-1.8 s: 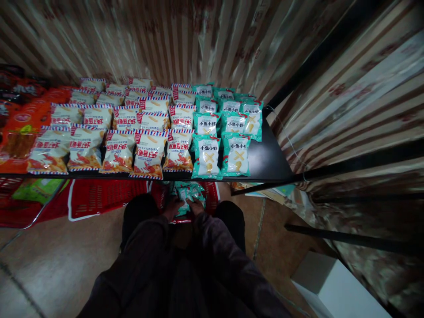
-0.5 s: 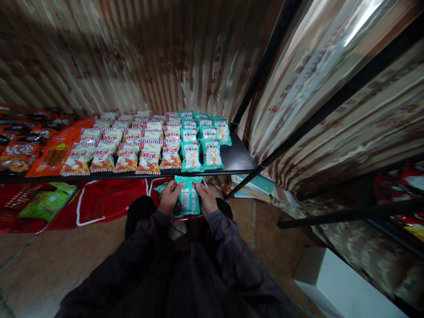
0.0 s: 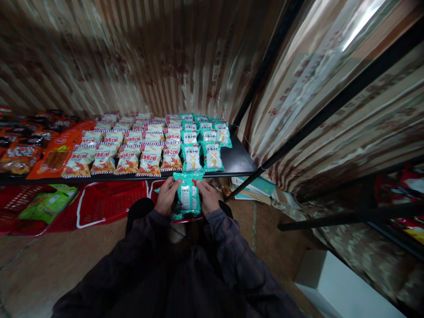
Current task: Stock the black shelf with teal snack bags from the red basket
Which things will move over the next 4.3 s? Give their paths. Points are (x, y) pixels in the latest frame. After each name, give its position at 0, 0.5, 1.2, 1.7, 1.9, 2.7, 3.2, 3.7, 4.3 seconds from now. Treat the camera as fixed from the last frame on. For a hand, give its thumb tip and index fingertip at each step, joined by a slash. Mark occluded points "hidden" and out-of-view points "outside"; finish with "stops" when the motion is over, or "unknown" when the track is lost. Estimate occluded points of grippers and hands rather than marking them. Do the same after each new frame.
teal snack bag: (187, 193) (188, 193) (186, 187) (182, 177) (182, 177) (183, 175) (186, 176) (195, 172) (193, 181)
left hand: (183, 180)/(181, 181) (182, 178)/(182, 178) (184, 181)/(183, 177) (179, 168)/(177, 168) (180, 167)/(178, 167) (182, 169)/(181, 166) (177, 168)/(180, 167) (188, 172)/(189, 169) (185, 158)/(186, 159)
right hand: (197, 181)/(192, 179) (198, 178)/(193, 178) (199, 177)/(193, 176) (190, 189)/(192, 181) (190, 190)/(191, 180) (195, 192)/(187, 179) (186, 196)/(193, 176) (194, 190)/(204, 174) (205, 189)/(203, 178)

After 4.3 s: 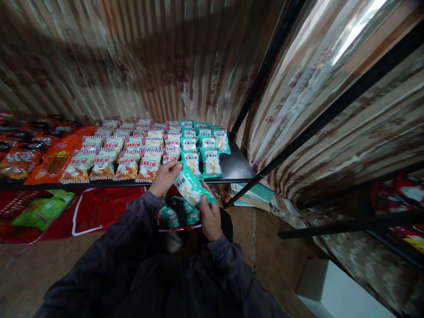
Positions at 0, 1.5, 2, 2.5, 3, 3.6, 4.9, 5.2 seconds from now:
teal snack bag: (191, 188) (194, 181) (200, 179) (194, 174) (200, 175) (218, 179) (240, 149) (235, 145)
left hand: (185, 165)/(185, 166) (181, 160)/(181, 162) (189, 167)/(189, 170) (196, 172)/(192, 170) (204, 175)/(199, 172) (223, 178)/(218, 174) (244, 160)/(236, 150) (240, 158)/(233, 148)
right hand: (204, 196)/(201, 184) (192, 200)/(194, 191) (195, 197)/(198, 187) (204, 191)/(204, 190) (215, 188)/(213, 182) (224, 185)/(225, 177) (245, 152)/(246, 148) (240, 146)/(240, 144)

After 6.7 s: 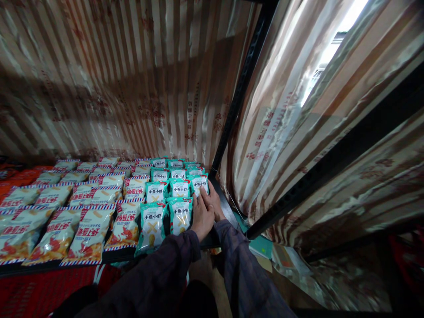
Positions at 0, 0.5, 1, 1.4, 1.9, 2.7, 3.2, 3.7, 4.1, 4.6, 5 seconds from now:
left hand: (209, 207)/(201, 194) (207, 204)/(199, 193) (207, 208)/(200, 192) (205, 195)/(202, 178) (203, 189)/(201, 177) (200, 190)/(197, 178) (199, 190)/(196, 179) (200, 190)/(197, 179) (202, 191)/(201, 181) (189, 238)/(190, 218) (180, 236)/(183, 218)
right hand: (202, 187)/(205, 180) (202, 182)/(207, 177) (200, 176)/(202, 171) (204, 174)/(205, 170) (203, 173)/(203, 168) (199, 174)/(197, 171) (198, 174)/(196, 172) (203, 174)/(202, 172) (208, 176)/(209, 174) (209, 213)/(206, 205) (193, 228)/(188, 220)

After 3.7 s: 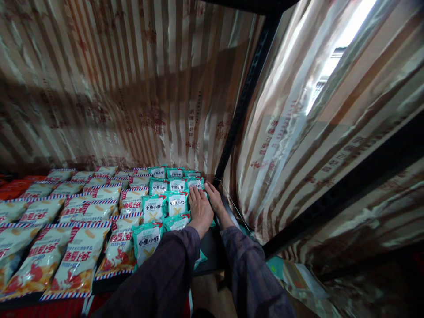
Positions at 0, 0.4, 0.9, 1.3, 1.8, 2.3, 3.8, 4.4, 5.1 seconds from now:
teal snack bag: (197, 193) (197, 196) (200, 208) stops
teal snack bag: (178, 226) (178, 226) (180, 238) (179, 239) (177, 238) (175, 243) (173, 252) (176, 245) (178, 240)
left hand: (203, 203)/(200, 190) (206, 204)/(204, 192) (193, 262)/(194, 236) (183, 259)/(186, 236) (180, 254)/(185, 235) (179, 274)/(186, 251) (135, 297)/(143, 270) (136, 297)/(142, 267) outside/(141, 289)
right hand: (206, 184)/(205, 182) (212, 187)/(212, 184) (215, 232)/(210, 221) (198, 250)/(192, 239) (194, 251)/(190, 239) (193, 257)/(192, 241) (148, 273)/(146, 253) (163, 275)/(161, 253) outside/(158, 301)

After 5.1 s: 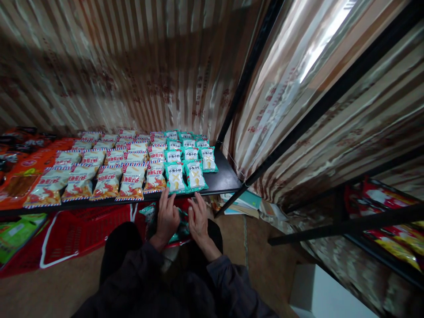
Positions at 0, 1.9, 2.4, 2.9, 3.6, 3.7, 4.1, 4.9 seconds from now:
teal snack bag: hidden hidden (168, 227) (164, 218) (168, 222) (169, 223) (171, 221) (174, 216)

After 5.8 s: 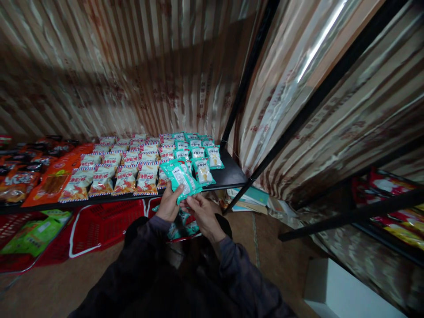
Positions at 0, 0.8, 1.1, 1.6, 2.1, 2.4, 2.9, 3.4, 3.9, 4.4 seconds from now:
teal snack bag: (181, 180) (188, 179) (185, 187) (187, 188) (189, 187) (191, 185) (195, 186) (203, 176) (196, 179) (192, 178)
left hand: (184, 185)/(179, 176) (171, 160)/(173, 157) (177, 166)/(176, 164) (181, 167)/(175, 168) (182, 163)/(177, 164) (184, 162)/(183, 164) (189, 162)/(188, 162) (188, 163)/(190, 161) (195, 167)/(194, 166) (191, 170)/(187, 165)
right hand: (188, 198)/(188, 200) (192, 196)/(193, 193) (191, 203)/(192, 198) (199, 196)/(197, 196) (204, 195)/(203, 202) (206, 194)/(204, 199) (208, 195)/(206, 193) (212, 190)/(212, 192) (198, 199)/(194, 198) (206, 192)/(209, 184)

